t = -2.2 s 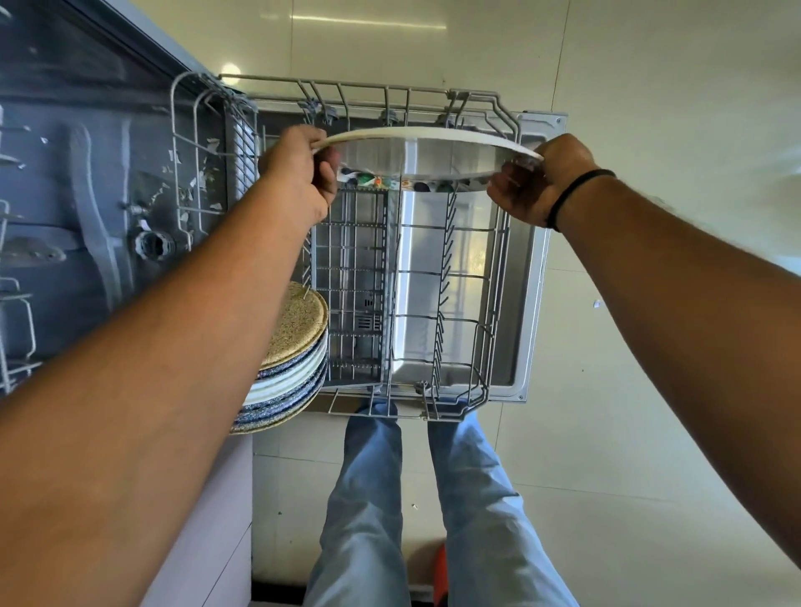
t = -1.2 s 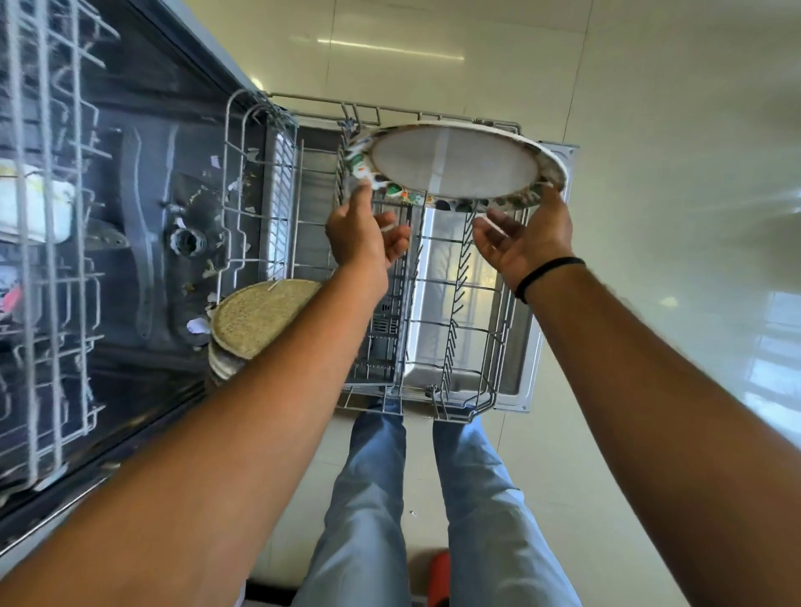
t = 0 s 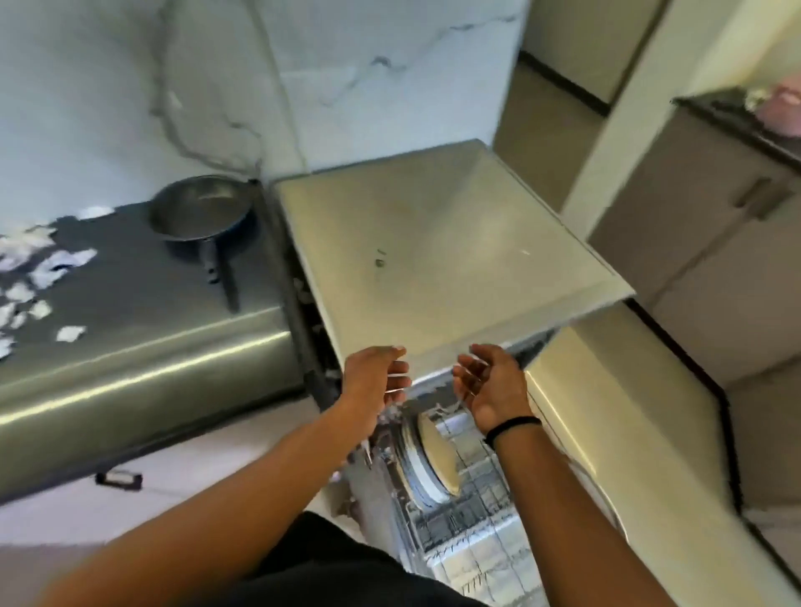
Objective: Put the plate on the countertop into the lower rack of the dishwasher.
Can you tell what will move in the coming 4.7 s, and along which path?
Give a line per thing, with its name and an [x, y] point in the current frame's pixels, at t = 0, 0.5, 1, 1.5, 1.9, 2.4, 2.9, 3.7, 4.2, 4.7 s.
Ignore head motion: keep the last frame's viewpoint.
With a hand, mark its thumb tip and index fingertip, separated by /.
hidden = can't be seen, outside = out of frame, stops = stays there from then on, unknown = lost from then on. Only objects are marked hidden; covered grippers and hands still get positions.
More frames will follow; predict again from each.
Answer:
white plate with green leaf print: hidden outside outside outside outside outside outside [27, 297] [282, 371] [505, 463]
left hand: [404, 353]/[408, 355] [6, 346]/[24, 341] outside outside outside outside outside outside [143, 325]/[191, 341] [404, 389]/[426, 385]
right hand: [474, 351]/[468, 354] [83, 320]/[77, 331] outside outside outside outside outside [96, 238]/[80, 249] [408, 377]/[397, 373] [667, 582]/[657, 604]

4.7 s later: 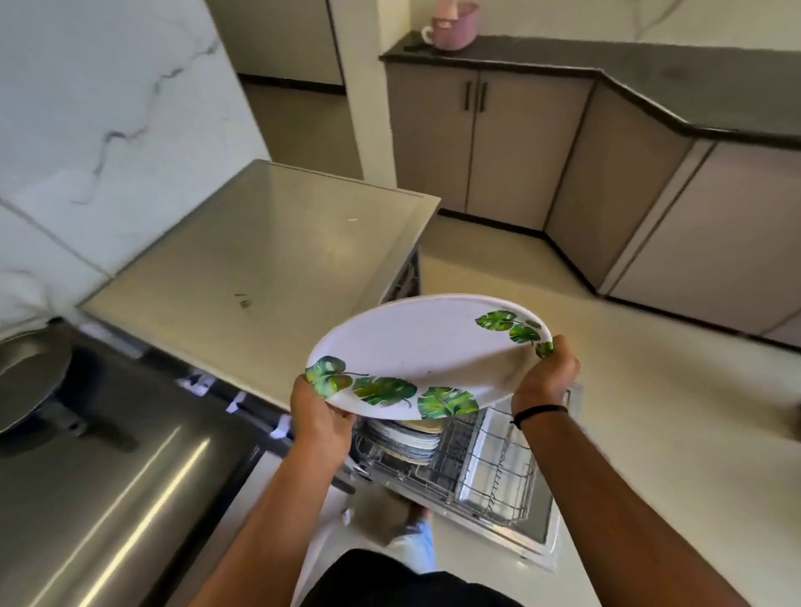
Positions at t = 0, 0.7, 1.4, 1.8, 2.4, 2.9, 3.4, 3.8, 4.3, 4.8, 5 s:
white plate with green leaf print: [429, 357] [504, 389] [500, 402] [502, 397] [509, 376] [510, 371] [512, 369] stops
left hand: [327, 372]/[341, 355] [448, 352]/[462, 352] [458, 373]/[465, 371] [461, 370]/[465, 370] [460, 351]/[473, 355] [462, 350]/[473, 355] [463, 356]/[470, 373] [454, 359]/[463, 376] [408, 332]/[417, 340] [320, 364]/[335, 365] [231, 400]/[255, 392]
right hand: [549, 336]/[555, 352] [564, 397]/[563, 394] [549, 404]/[549, 405] [549, 398]/[547, 402] [558, 391]/[546, 384] [561, 379]/[549, 377] [559, 379]/[540, 386] [514, 358]/[501, 369] [464, 324]/[454, 334] [348, 315]/[341, 330] [253, 348]/[248, 368]

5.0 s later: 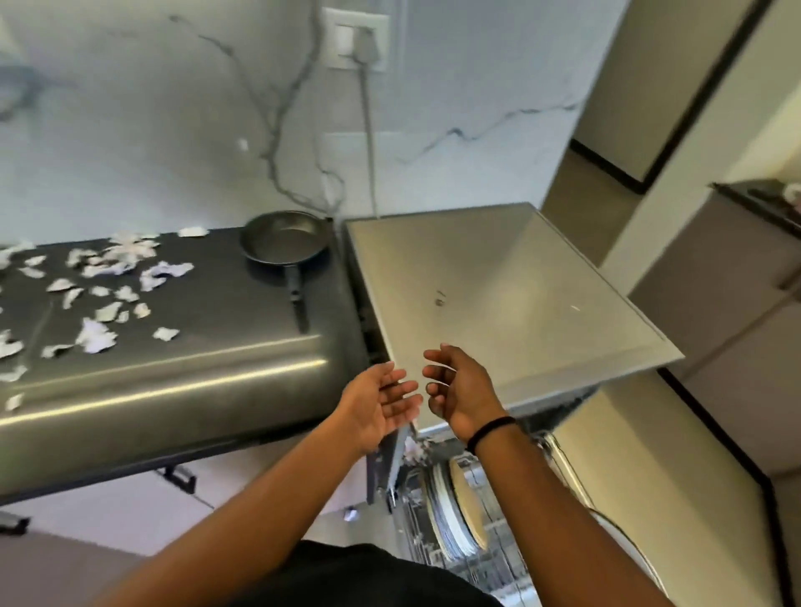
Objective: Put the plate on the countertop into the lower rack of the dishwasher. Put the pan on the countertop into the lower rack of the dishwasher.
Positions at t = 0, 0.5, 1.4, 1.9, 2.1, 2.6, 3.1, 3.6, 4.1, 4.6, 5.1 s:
blue and black frying pan: [285, 238] [285, 238] [286, 238] [286, 241] [298, 244] [350, 262] [469, 380] [592, 484] [615, 513] [569, 494] [525, 482]
left hand: [394, 368]/[410, 378] [180, 310]/[203, 314] [272, 272]/[281, 281] [275, 272]/[282, 284] [283, 280]/[289, 291] [287, 309]/[289, 321] [343, 397]/[340, 416] [467, 493]/[460, 513] [520, 527]/[525, 541] [504, 504]/[509, 515] [495, 485]/[479, 491]
right hand: [440, 349]/[423, 358] [207, 289]/[199, 302] [284, 281]/[285, 281] [267, 286]/[265, 290] [273, 291]/[272, 296] [381, 298]/[379, 306] [509, 409]/[516, 400] [664, 531]/[657, 519] [681, 561]/[672, 539] [617, 519]/[618, 504] [558, 504]/[561, 499]

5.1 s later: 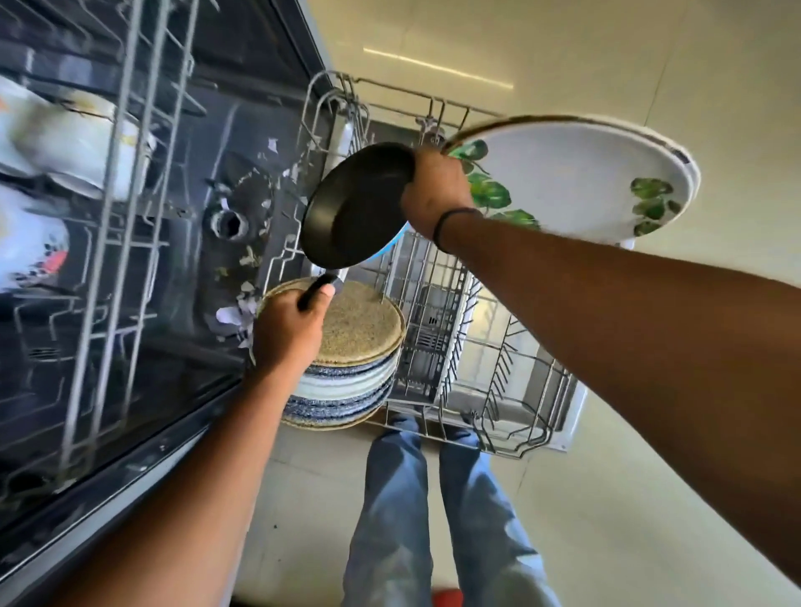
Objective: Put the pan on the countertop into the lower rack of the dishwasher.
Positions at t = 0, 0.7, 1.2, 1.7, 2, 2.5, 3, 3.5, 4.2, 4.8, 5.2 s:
blue and black frying pan: [359, 205] [367, 115] [394, 187] [454, 213] [454, 233] stops
left hand: [324, 282]/[315, 322] [373, 238]/[392, 253] [279, 166]/[319, 172] [391, 203]/[395, 210] [397, 215]/[398, 222] [406, 205]/[408, 214] [404, 211]/[410, 223] [383, 208]/[396, 231] [372, 285]/[393, 306] outside unknown
right hand: [417, 189]/[415, 169] [378, 210]/[378, 213] [469, 234]/[454, 227] [527, 240]/[509, 219] [521, 252]/[501, 236] [517, 256]/[506, 237] [523, 259]/[525, 248] [530, 257]/[530, 246] [515, 339]/[520, 285] outside/[614, 531] unknown

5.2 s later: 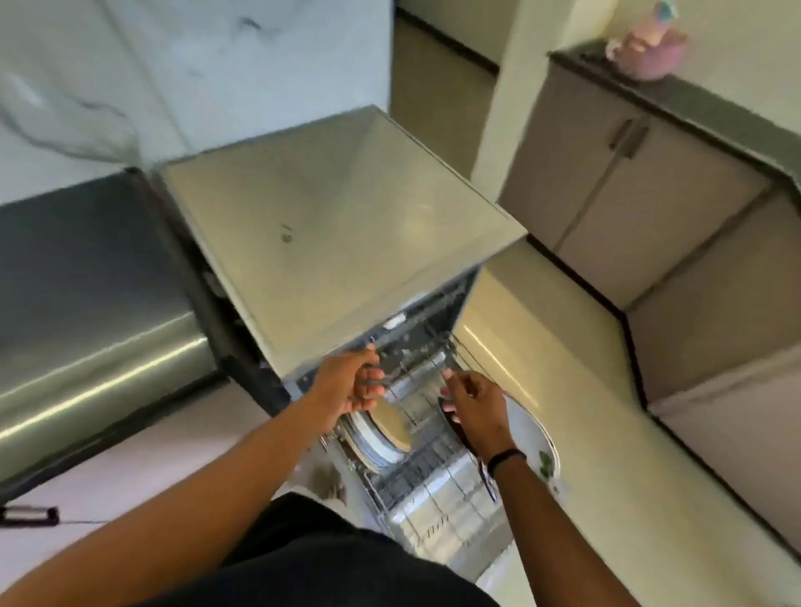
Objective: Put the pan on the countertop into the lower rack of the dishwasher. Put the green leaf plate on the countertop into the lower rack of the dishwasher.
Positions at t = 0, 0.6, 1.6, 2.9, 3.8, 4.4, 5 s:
round green leaf plate: hidden outside outside outside [88, 434] [341, 420] [444, 443]
left hand: [376, 356]/[380, 368] outside outside outside [9, 468]/[16, 460] [296, 373]/[307, 382] [442, 381]/[445, 397]
right hand: [445, 372]/[443, 384] [10, 367]/[9, 375] outside outside [149, 378]/[126, 407] [423, 401]/[399, 410] [465, 478]/[455, 471]

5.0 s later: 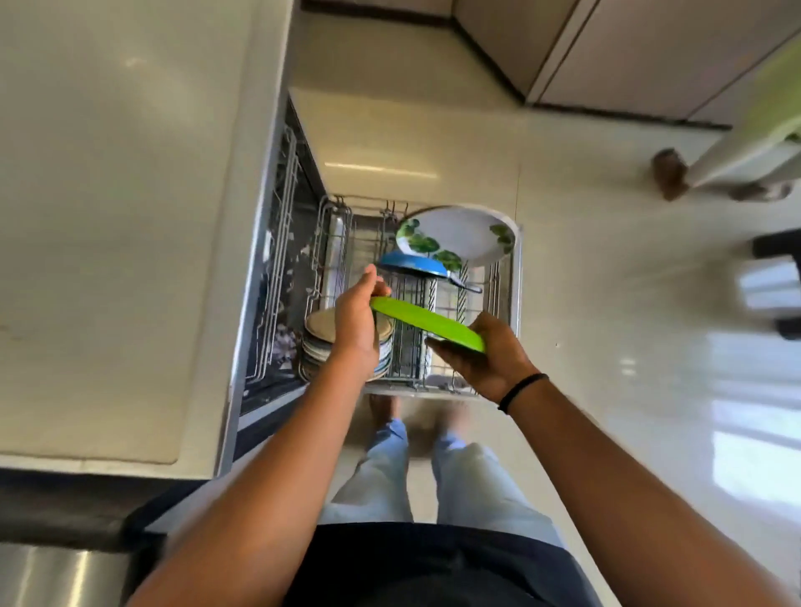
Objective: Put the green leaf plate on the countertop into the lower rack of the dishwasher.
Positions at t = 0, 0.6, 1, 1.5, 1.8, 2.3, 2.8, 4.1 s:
round green leaf plate: [428, 323] [452, 345] [448, 376] [447, 371] [445, 372] [450, 371] [449, 371] [451, 331]
left hand: [371, 273]/[391, 288] [425, 339]/[430, 331] [427, 367]/[428, 363] [428, 362]/[424, 364] [429, 360]/[425, 363] [436, 362]/[426, 362] [434, 364]/[425, 365] [429, 344]/[433, 334]
right hand: [472, 333]/[460, 336] [465, 326]/[475, 336] [465, 368]/[467, 375] [463, 371]/[470, 373] [460, 371]/[469, 376] [469, 371]/[472, 374] [469, 361]/[470, 368] [477, 327]/[472, 328]

